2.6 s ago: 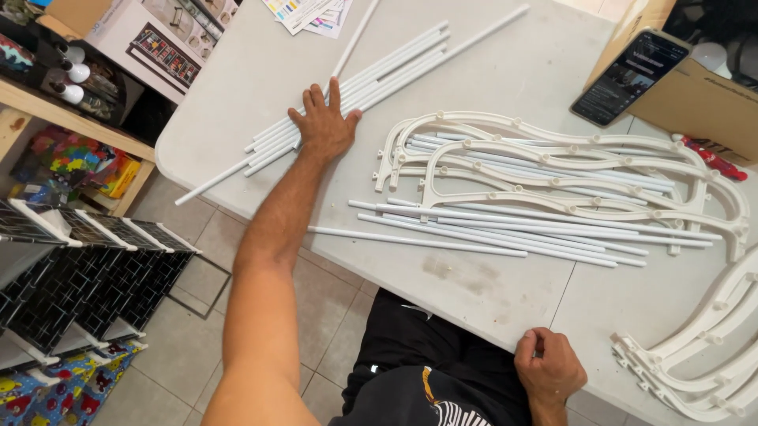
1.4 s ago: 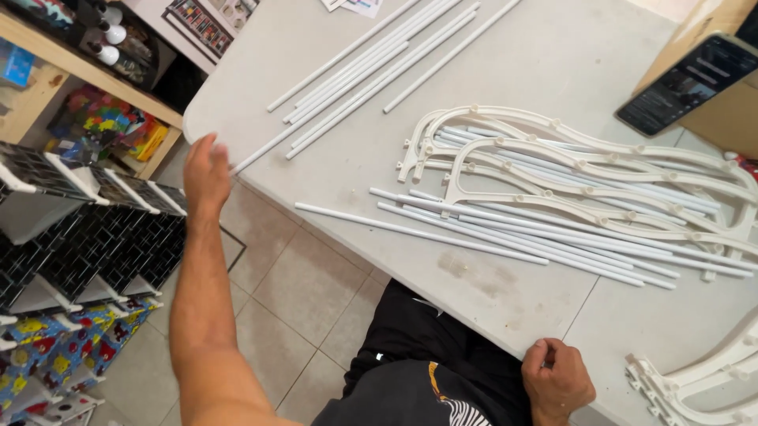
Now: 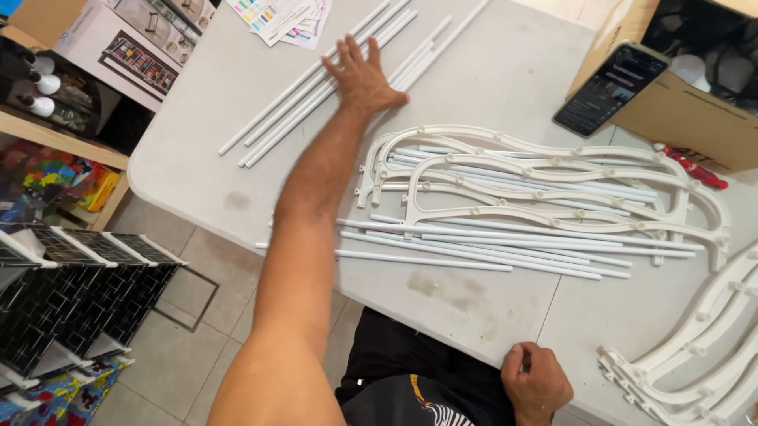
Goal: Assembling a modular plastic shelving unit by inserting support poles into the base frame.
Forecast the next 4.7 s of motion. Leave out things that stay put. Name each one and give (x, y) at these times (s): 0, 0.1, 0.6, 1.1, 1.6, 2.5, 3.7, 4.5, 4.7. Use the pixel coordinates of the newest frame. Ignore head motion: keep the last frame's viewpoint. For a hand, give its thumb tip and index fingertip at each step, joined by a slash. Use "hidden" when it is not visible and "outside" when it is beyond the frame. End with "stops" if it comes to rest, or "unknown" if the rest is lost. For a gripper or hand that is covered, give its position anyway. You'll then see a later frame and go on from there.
small bunch of white poles: (326, 83) (334, 82) (296, 90) (283, 87) (287, 89) (306, 110) stops
white pole: (441, 50) (412, 54) (339, 64) (318, 71) (323, 79) (427, 130) stops
wavy white plastic frame: (566, 199) (566, 199) (566, 199) (566, 199) (566, 199) (544, 182) (614, 280) outside outside
wavy white plastic frame: (521, 172) (521, 172) (521, 172) (521, 172) (521, 172) (521, 172) (521, 172) (499, 181) (500, 179)
left hand: (410, 99)/(369, 39) (388, 99)/(343, 43) (315, 106)/(279, 81) (308, 102)/(271, 75) (307, 110)/(270, 78) (452, 154)/(468, 138) outside (423, 166)/(427, 149) (416, 147)/(423, 141)
right hand: (526, 349)/(520, 352) (528, 349)/(520, 353) (529, 348)/(521, 353) (522, 345)/(519, 347) (522, 344)/(517, 349) (519, 346)/(517, 351) (663, 416)/(677, 417) (718, 368)/(740, 371) (718, 381)/outside

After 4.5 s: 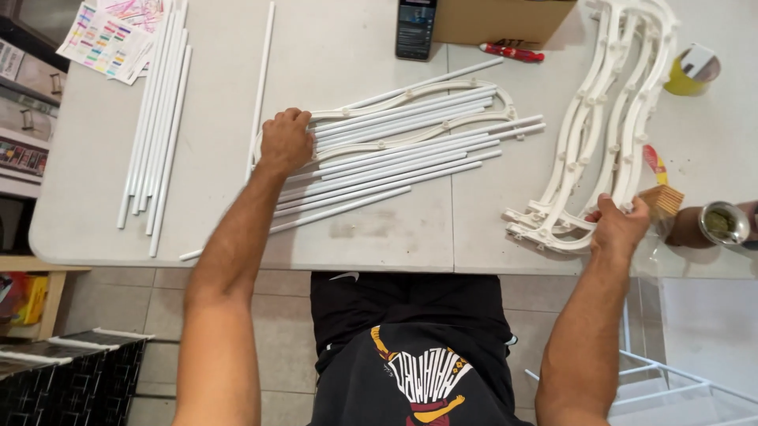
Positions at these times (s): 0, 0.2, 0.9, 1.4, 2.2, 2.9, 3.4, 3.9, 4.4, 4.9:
large bunch of white poles: (391, 148) (391, 148) (391, 148) (391, 148) (391, 148) (391, 148) (391, 148) (391, 148) (391, 148) (386, 128)
white pole: hidden hidden hidden (390, 57) (390, 57) (390, 57) (390, 57) (390, 57) (387, 73) hidden
white pole: hidden hidden hidden (444, 159) (444, 159) (436, 132) (426, 126) (392, 133) stops
wavy white plastic frame: (385, 124) (387, 124) (385, 122) (417, 117) (650, 154) (610, 118) stops
left hand: (311, 133)/(309, 118) (300, 120)/(304, 114) (286, 105)/(286, 100) (226, 111)/(263, 117) (284, 162)/(252, 139) (383, 134)/(392, 118) (403, 134)/(407, 131) (377, 81)/(379, 74) (363, 82)/(370, 79) (385, 124)/(380, 91)
right hand: (600, 196)/(617, 191) (590, 198)/(626, 198) (558, 198)/(602, 181) (559, 190)/(610, 164) (610, 240)/(593, 246) (563, 242)/(615, 230) (434, 254)/(441, 238) (434, 249)/(438, 245) stops

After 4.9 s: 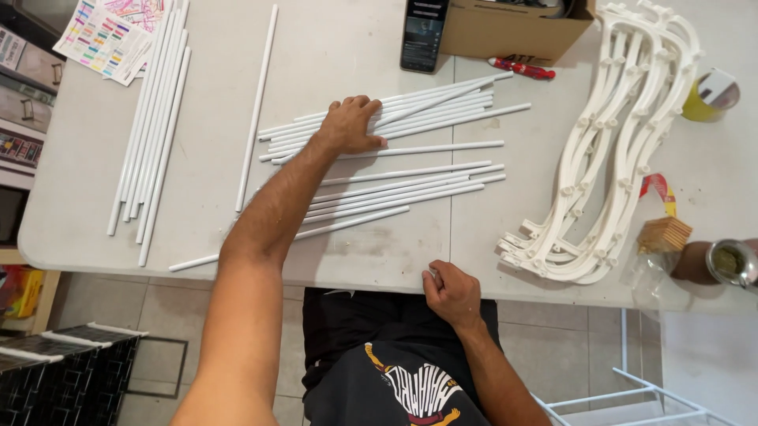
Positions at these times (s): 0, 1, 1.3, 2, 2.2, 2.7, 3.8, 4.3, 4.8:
large bunch of white poles: (385, 148) (392, 160) (390, 159) (388, 163) (403, 166) (403, 158) (362, 174) (348, 182) (332, 176)
white pole: (257, 106) (257, 106) (257, 106) (257, 106) (261, 81) (190, 102) (170, 128) stops
left hand: (385, 142)/(381, 107) (378, 170)/(372, 129) (369, 172)/(381, 140) (338, 166)/(332, 138) (281, 145)/(277, 138) (215, 144)/(219, 137) (326, 204)/(321, 160) (314, 242)/(309, 184) (303, 238)/(291, 184)
right hand: (427, 272)/(432, 269) (413, 275)/(424, 255) (394, 251)/(422, 208) (523, 109)/(521, 109) (520, 106)/(520, 105) (529, 90)/(530, 93) (518, 126)/(515, 137) (470, 134)/(466, 125) (437, 94)/(424, 87)

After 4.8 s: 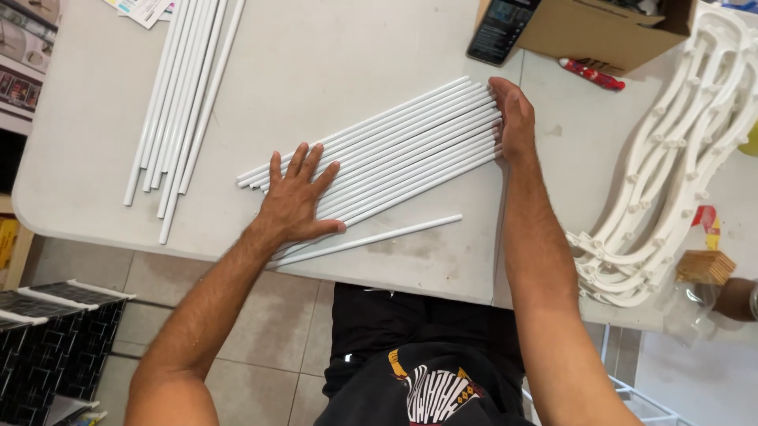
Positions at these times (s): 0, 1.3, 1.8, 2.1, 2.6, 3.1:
large bunch of white poles: (377, 160) (335, 138) (304, 124) (272, 98) (244, 84) (240, 82)
white pole: (343, 247) (349, 227) (313, 195) (290, 176) (286, 123) (292, 111)
left hand: (349, 227)/(338, 165) (315, 207)/(286, 156) (292, 184)/(259, 145) (271, 168)/(236, 138) (296, 241)/(271, 191) (274, 216)/(261, 190)
right hand: (519, 88)/(495, 76) (377, 240)/(398, 203) (329, 186)/(359, 137) (302, 153)/(322, 100) (286, 124)/(301, 71) (309, 141)/(325, 86)

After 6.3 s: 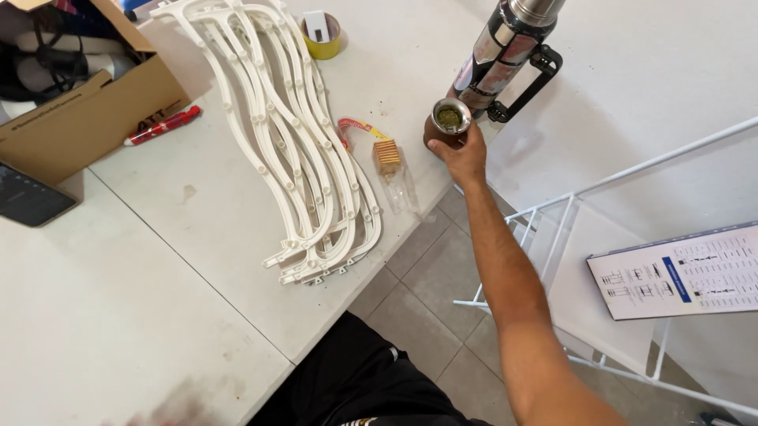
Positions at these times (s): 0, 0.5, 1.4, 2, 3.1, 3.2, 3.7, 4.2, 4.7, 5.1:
wavy white plastic frame: (272, 130) (272, 130) (272, 130) (292, 133) (209, 353) (225, 354) (225, 365) (244, 322) (232, 336) (232, 336)
stack of wavy white frames: (290, 142) (290, 142) (290, 142) (290, 142) (301, 148) (297, 132) (305, 125) (260, 146) stops
open packet of crackers: (387, 159) (384, 143) (389, 81) (389, 81) (389, 81) (389, 81) (389, 81) hidden hidden hidden
right hand: (428, 139)/(465, 110) (383, 162)/(382, 133) (322, 121)/(339, 108) (320, 136)/(326, 131) (311, 271)/(307, 250) (318, 261)/(314, 235) (369, 193)/(368, 176) (347, 239)/(346, 233) (342, 245)/(341, 243) (344, 244)/(344, 244)

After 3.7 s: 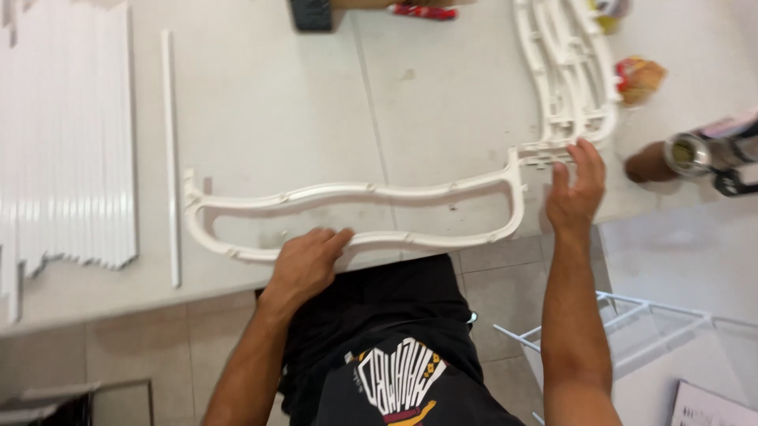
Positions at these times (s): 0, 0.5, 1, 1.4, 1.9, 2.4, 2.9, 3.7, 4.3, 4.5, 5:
white pole: (171, 157) (171, 157) (171, 157) (171, 157) (171, 157) (171, 157) (86, 154) (86, 139) (109, 135) (98, 142) (70, 160)
wavy white plastic frame: (355, 217) (377, 200) (367, 202) (366, 202) (367, 202) (385, 200) (384, 198) (376, 204) stops
stack of wavy white frames: (568, 65) (529, 57) stops
left hand: (335, 254)/(349, 237) (348, 239)/(344, 229) (341, 239)/(332, 234) (341, 237)/(332, 233) (342, 236)/(333, 232) (216, 235)/(202, 222) (146, 231)/(167, 222) (173, 191)/(172, 184) (182, 195)/(188, 190) (190, 196)/(189, 194) (194, 206)/(192, 205)
right hand: (557, 162)/(565, 148) (498, 192)/(502, 186) (494, 193)/(496, 190) (496, 193)/(495, 193) (497, 193)/(497, 194) (500, 196)/(501, 194) (498, 197)/(501, 195) (493, 199)/(492, 194) stops

